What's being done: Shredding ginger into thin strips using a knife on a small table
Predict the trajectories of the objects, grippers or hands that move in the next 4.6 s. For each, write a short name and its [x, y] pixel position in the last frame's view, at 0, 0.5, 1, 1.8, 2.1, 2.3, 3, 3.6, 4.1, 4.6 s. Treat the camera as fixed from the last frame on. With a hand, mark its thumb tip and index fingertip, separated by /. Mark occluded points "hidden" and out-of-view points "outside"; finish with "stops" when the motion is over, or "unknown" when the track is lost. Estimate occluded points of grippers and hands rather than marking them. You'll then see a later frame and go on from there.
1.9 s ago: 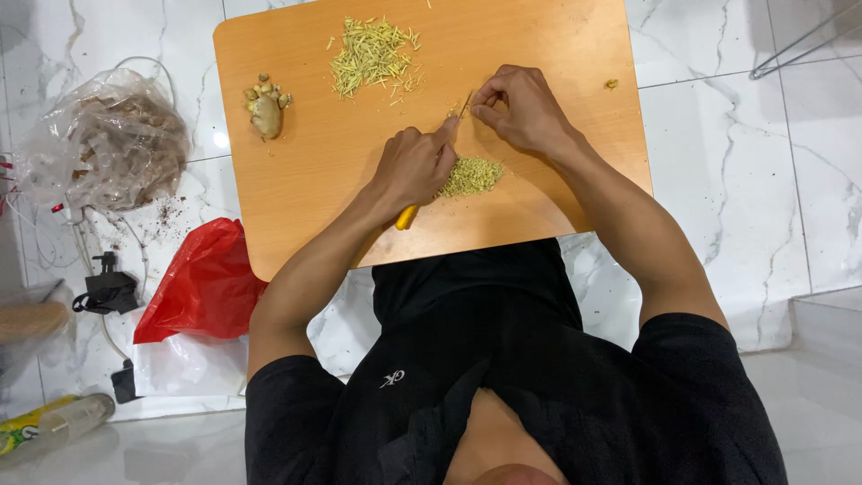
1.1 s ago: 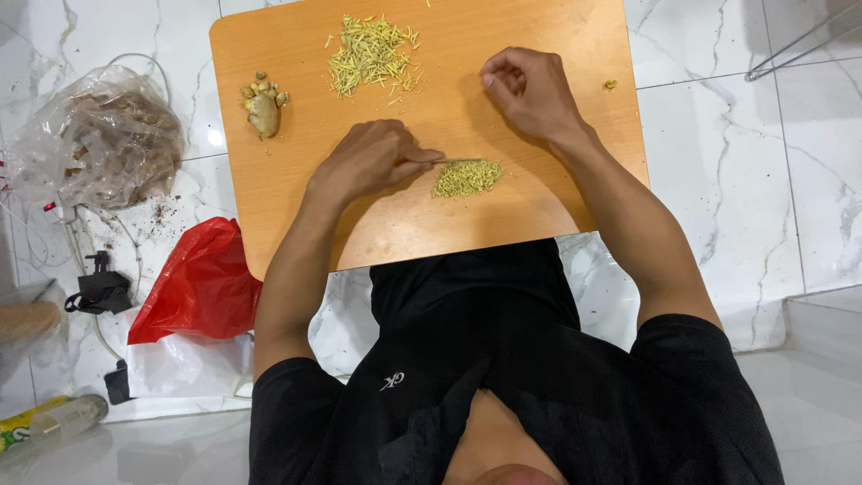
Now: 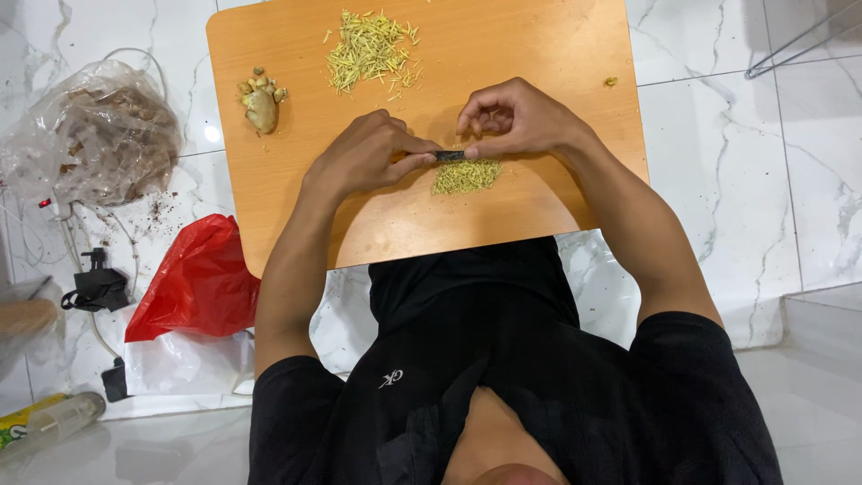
small knife with yellow handle: [436, 155] [329, 43] [355, 66] [362, 59] [360, 55] [353, 52] [367, 67] [367, 59] [439, 110] [441, 117]
left hand: [427, 164]/[438, 154] [342, 44]/[345, 43] [361, 74]/[364, 49] [364, 61]/[358, 55] [360, 63]/[362, 33] [350, 57]/[354, 42] [354, 67]/[361, 58] [364, 68]/[372, 48] [433, 110]/[456, 91] [439, 110]/[457, 99]
right hand: [469, 155]/[464, 136] [470, 148]/[467, 147] [461, 124]/[457, 119] [463, 103]/[461, 104] [463, 102]/[461, 101] [464, 101]/[462, 102] [465, 102]/[462, 100] [467, 101]/[460, 94] [461, 105]/[446, 80] [459, 99]/[453, 84]

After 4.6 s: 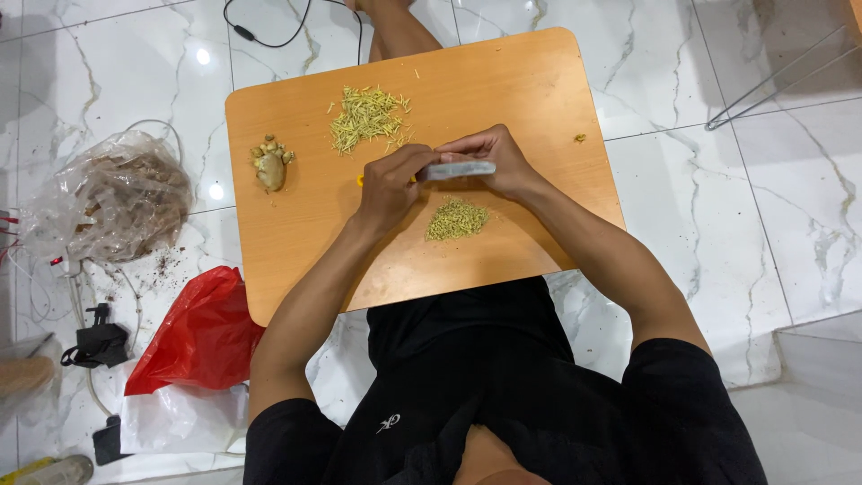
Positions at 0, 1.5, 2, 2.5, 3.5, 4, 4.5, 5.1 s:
small knife with yellow handle: [430, 172] [423, 162] [418, 157] [408, 153] [425, 165] [431, 170] [427, 166] [434, 167]
left hand: [427, 167]/[442, 158] [427, 172]/[438, 144] [419, 168]/[431, 142] [395, 167]/[402, 134] [417, 187]/[426, 151] [424, 188]/[431, 156] stops
right hand: [445, 158]/[439, 146] [445, 166]/[441, 153] [450, 152]/[445, 149] [455, 151]/[451, 142] [455, 158]/[457, 153] stops

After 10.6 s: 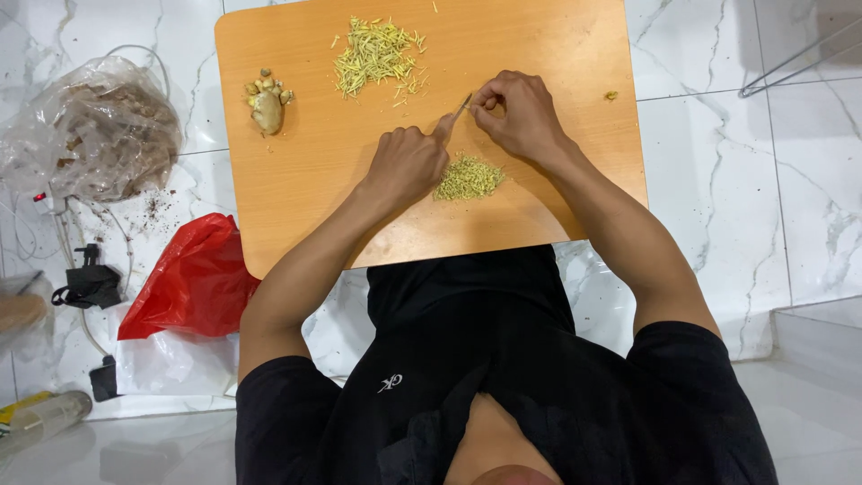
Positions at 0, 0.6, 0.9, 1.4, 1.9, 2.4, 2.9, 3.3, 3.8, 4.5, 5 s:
small knife with yellow handle: [447, 125] [445, 127] [442, 128] [451, 125] [428, 109] [447, 141] [427, 160] [372, 62] [390, 74] [410, 82] [363, 48]
small bunch of ginger strips: [469, 105] [465, 106] [467, 108] [471, 107] [460, 104] [484, 139] hidden hidden hidden hidden hidden
left hand: [438, 150]/[443, 110] [435, 149]/[442, 114] [433, 148]/[437, 127] [445, 149]/[450, 115] [418, 116]/[423, 103] [441, 152]/[456, 143] [434, 176]/[432, 159] [378, 80]/[380, 61] [377, 81]/[384, 70] [399, 82]/[409, 69] [362, 68]/[364, 55]
right hand: [478, 112]/[478, 114] [472, 111]/[479, 111] [475, 111]/[482, 110] [476, 112]/[485, 111] [487, 97]/[483, 93] [480, 78]/[479, 91] [477, 145]/[473, 143] [469, 162]/[464, 154] [473, 163]/[458, 150] [459, 112]/[453, 107] [463, 104]/[456, 104]

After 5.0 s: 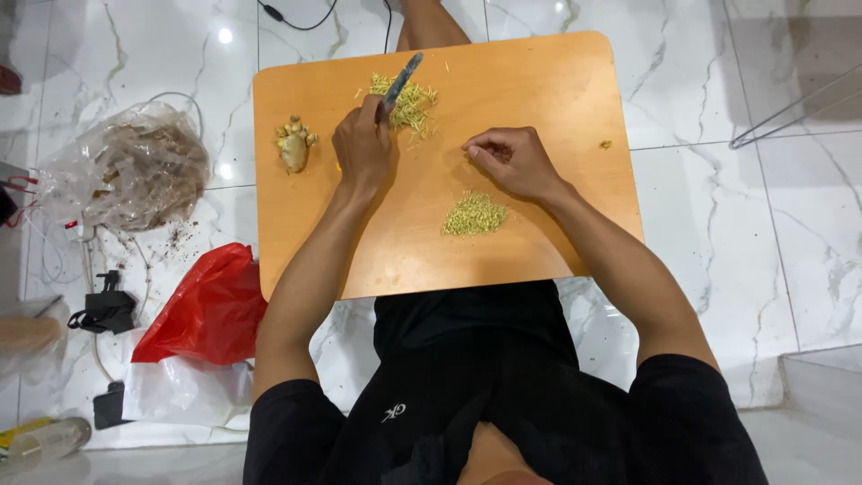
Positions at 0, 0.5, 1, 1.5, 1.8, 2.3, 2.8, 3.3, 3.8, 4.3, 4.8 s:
small knife with yellow handle: [387, 104] [382, 114] [403, 131] [448, 174] [447, 171] [431, 160] [450, 166] stops
left hand: [384, 120]/[387, 109] [383, 121]/[387, 99] [406, 120]/[416, 120] [455, 170]/[461, 155] [452, 155]/[458, 153] [435, 183]/[443, 136] [435, 193]/[457, 155] [443, 196]/[453, 163] stops
right hand: [472, 152]/[465, 152] [472, 151]/[463, 151] [472, 149]/[457, 135] [468, 157]/[462, 154] [466, 156]/[464, 150] [478, 169]/[473, 153] [478, 166]/[475, 158] [480, 166]/[479, 160] [481, 164]/[478, 160] [488, 155]/[478, 149] [477, 153]/[478, 149]

